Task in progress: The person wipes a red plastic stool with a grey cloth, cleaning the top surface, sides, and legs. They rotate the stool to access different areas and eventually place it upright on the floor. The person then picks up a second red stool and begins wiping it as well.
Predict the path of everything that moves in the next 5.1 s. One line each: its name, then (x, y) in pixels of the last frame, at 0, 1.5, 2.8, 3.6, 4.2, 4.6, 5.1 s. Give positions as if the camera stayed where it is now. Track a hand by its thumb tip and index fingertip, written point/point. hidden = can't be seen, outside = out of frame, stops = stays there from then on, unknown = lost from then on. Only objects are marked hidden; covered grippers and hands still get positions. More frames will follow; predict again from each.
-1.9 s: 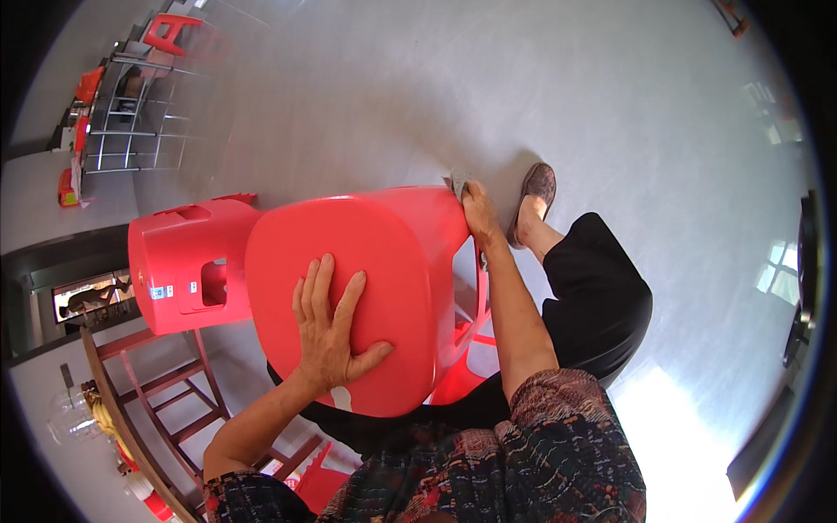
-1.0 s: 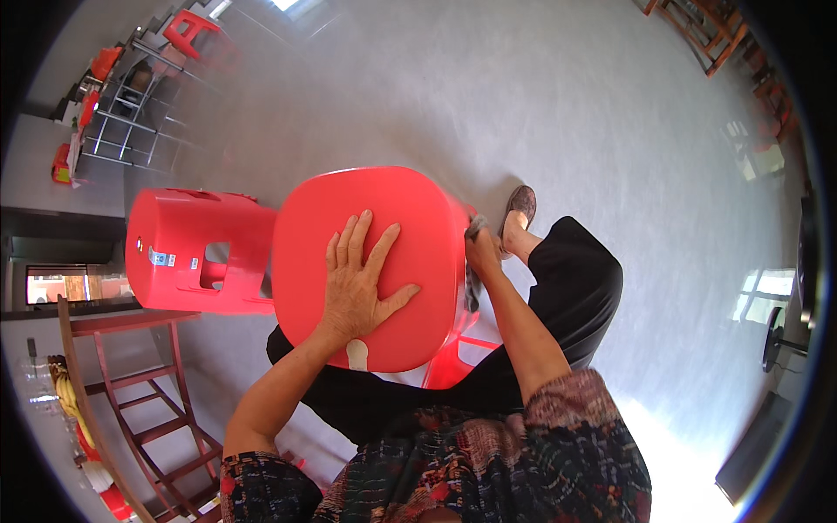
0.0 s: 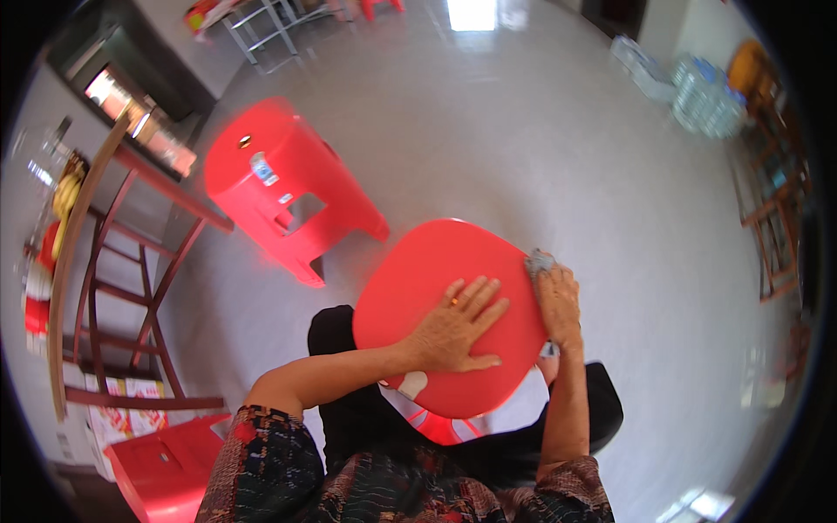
red plastic stool: (451, 314) (497, 346) (467, 320) (487, 336) (481, 324) (467, 313) (443, 316)
grey cloth: (539, 265) (573, 372) (522, 183) (551, 264) (516, 270) (477, 338) (494, 229)
left hand: (499, 360)/(508, 299) (445, 323)/(449, 340) (458, 361)/(430, 372) (441, 335)/(427, 358) (447, 335)/(436, 354) (451, 339)/(447, 353) (477, 354)/(458, 362)
right hand: (540, 278)/(541, 261) (563, 396)/(571, 363) (514, 194)/(511, 193) (541, 273)/(551, 257) (519, 295)/(520, 265) (469, 373)/(454, 341) (453, 255)/(451, 240)

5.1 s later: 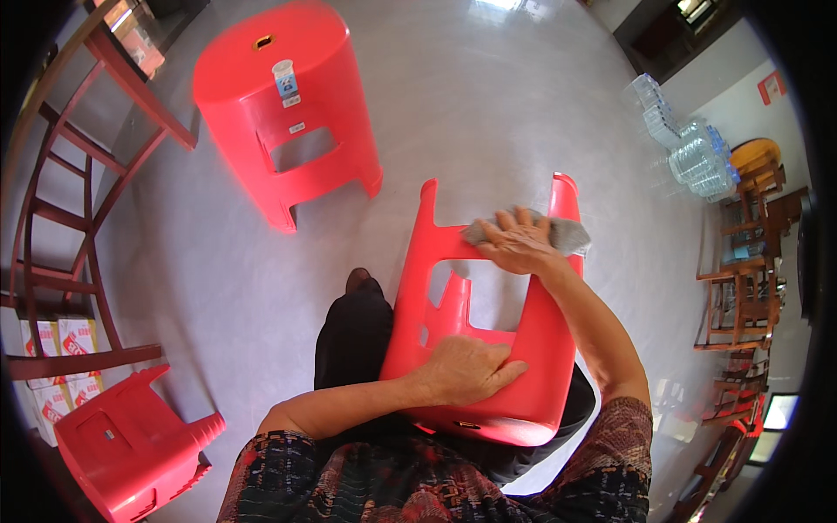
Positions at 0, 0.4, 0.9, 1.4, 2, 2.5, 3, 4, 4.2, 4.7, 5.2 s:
red plastic stool: (484, 320) (485, 319) (502, 338) (515, 344) (515, 349) (520, 341) (502, 343) (493, 346) (493, 341) (487, 322) (480, 294)
grey cloth: (530, 233) (451, 224) (545, 269) (568, 391) (554, 371) (558, 421) (554, 248) (489, 374) (554, 341) (546, 237) (444, 224)
left hand: (520, 367)/(491, 369) (523, 368)/(493, 367) (516, 345)/(488, 348) (488, 349)/(471, 343) (481, 340)/(457, 338) (494, 348)/(469, 347) (464, 341)/(464, 329) (443, 341)/(464, 320) (467, 362)/(463, 333) (466, 373)/(459, 346) (472, 370)/(461, 346)
right hand: (483, 248)/(477, 228) (437, 233)/(429, 228) (520, 296)/(519, 289) (552, 408)/(567, 388) (548, 377)/(546, 365) (527, 443)/(545, 424) (543, 255)/(548, 235) (456, 398)/(452, 368) (542, 360)/(556, 320) (512, 245)/(517, 219) (418, 263)/(418, 254)

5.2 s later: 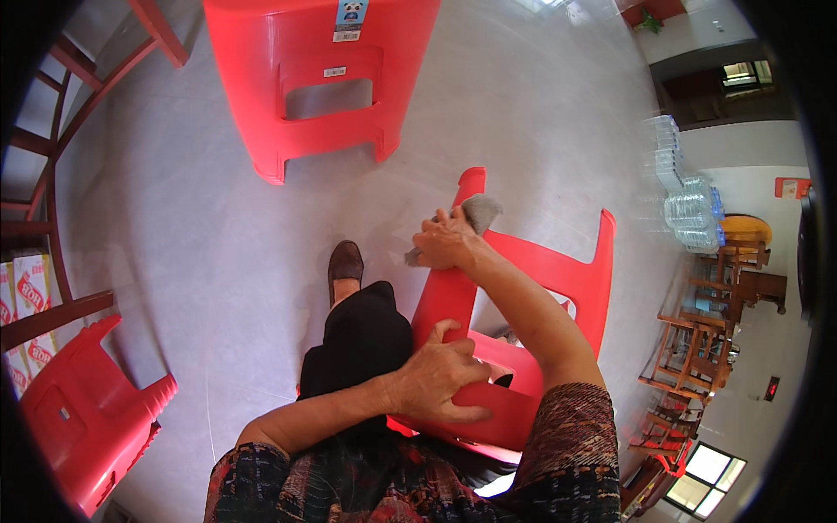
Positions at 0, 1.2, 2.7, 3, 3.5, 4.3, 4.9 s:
red plastic stool: (507, 333) (509, 347) (516, 363) (521, 368) (536, 375) (534, 390) (530, 364)
grey cloth: (460, 222) (521, 276) (576, 359) (528, 454) (576, 306) (536, 395) (540, 391)
left hand: (486, 412)/(476, 383) (478, 405)/(472, 375) (449, 380)/(447, 362) (462, 373)/(462, 357) (506, 388)/(494, 375) (521, 388)/(511, 366) (560, 328)/(546, 315)
right hand: (423, 259)/(423, 247) (499, 295)/(493, 270) (554, 376)/(580, 348) (499, 469)/(529, 454) (573, 313)/(587, 293) (533, 403)/(536, 392) (560, 391)/(550, 366)

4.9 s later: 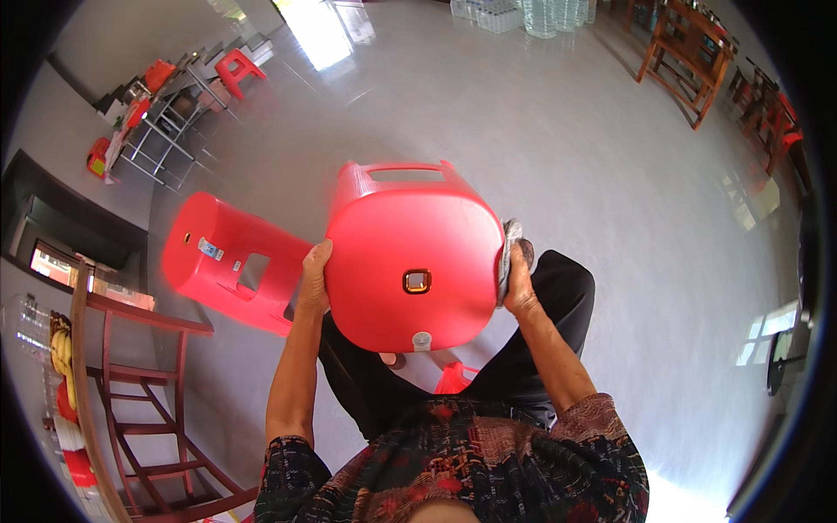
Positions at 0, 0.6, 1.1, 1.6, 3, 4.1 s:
red plastic stool: (413, 261) (437, 274) (431, 275) (422, 276) (423, 274) (431, 275)
grey cloth: (507, 259) (513, 233) (487, 255) (426, 218) (379, 247) (465, 273)
left hand: (330, 240)/(346, 240) (360, 251)/(374, 247) (377, 280)/(344, 265) (396, 295)/(354, 273) (323, 304)/(351, 278) (375, 285)/(361, 272)
right hand: (514, 240)/(493, 238) (510, 249)/(514, 227) (490, 279)/(485, 247) (410, 227)/(400, 205) (355, 281)/(354, 272) (462, 287)/(452, 255)

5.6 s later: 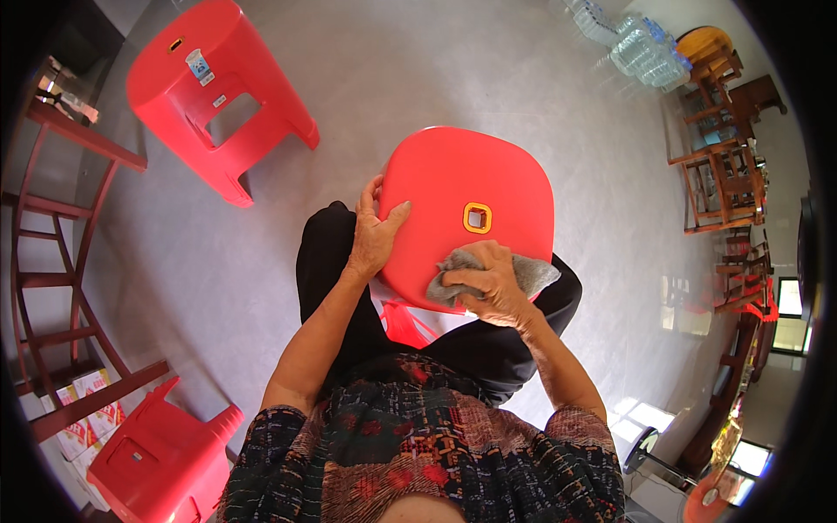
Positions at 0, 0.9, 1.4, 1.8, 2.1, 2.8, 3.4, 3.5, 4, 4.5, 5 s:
grey cloth: (487, 273) (475, 258) (462, 175) (451, 210) (450, 262) (503, 136) (481, 257) (489, 235) (455, 163) (454, 287) (528, 192)
left hand: (406, 205)/(384, 180) (408, 204)/(384, 179) (386, 194)/(384, 178) (375, 188)/(384, 175) (373, 193)/(384, 179) (395, 200)/(385, 185) (393, 198)/(382, 183) (394, 200)/(382, 184) (396, 197)/(388, 181) (401, 193)/(383, 172) (440, 247)/(435, 199)
right hand: (462, 297)/(448, 282) (445, 274)/(430, 250) (425, 169)/(419, 143) (411, 217)/(393, 191) (414, 271)/(402, 240) (502, 115)/(498, 101) (459, 266)/(457, 235) (463, 239)/(466, 207) (419, 159)/(420, 131) (422, 313)/(406, 299) (513, 200)/(530, 175)

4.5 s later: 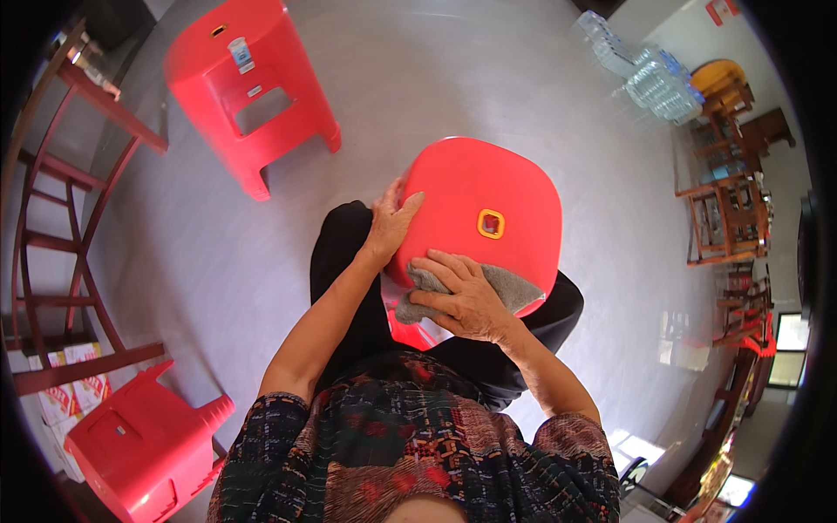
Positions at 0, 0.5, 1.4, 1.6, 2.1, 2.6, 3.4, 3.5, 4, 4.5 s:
red plastic stool: (476, 229) (471, 233) (464, 229) (462, 228) (460, 221) (467, 225) (474, 234) stops
grey cloth: (464, 288) (539, 206) (528, 298) (530, 284) (522, 288) (536, 317) (536, 186) (529, 178) (482, 239) (469, 190)
left hand: (420, 196)/(403, 177) (453, 250)/(452, 204) (436, 215)/(406, 178) (436, 215)/(404, 179) (448, 182)/(437, 147) (456, 186)/(447, 140) (452, 234)/(446, 181) (453, 234)/(448, 181) (418, 330)/(427, 311) (232, 493)/(267, 507)
right hand: (431, 311)/(417, 295) (525, 213)/(542, 191) (523, 297)/(545, 281) (532, 275)/(544, 256) (514, 287)/(529, 276) (543, 304)/(553, 291) (494, 147)/(507, 139) (478, 143)/(491, 126) (436, 253)/(434, 212) (423, 201)/(423, 163)

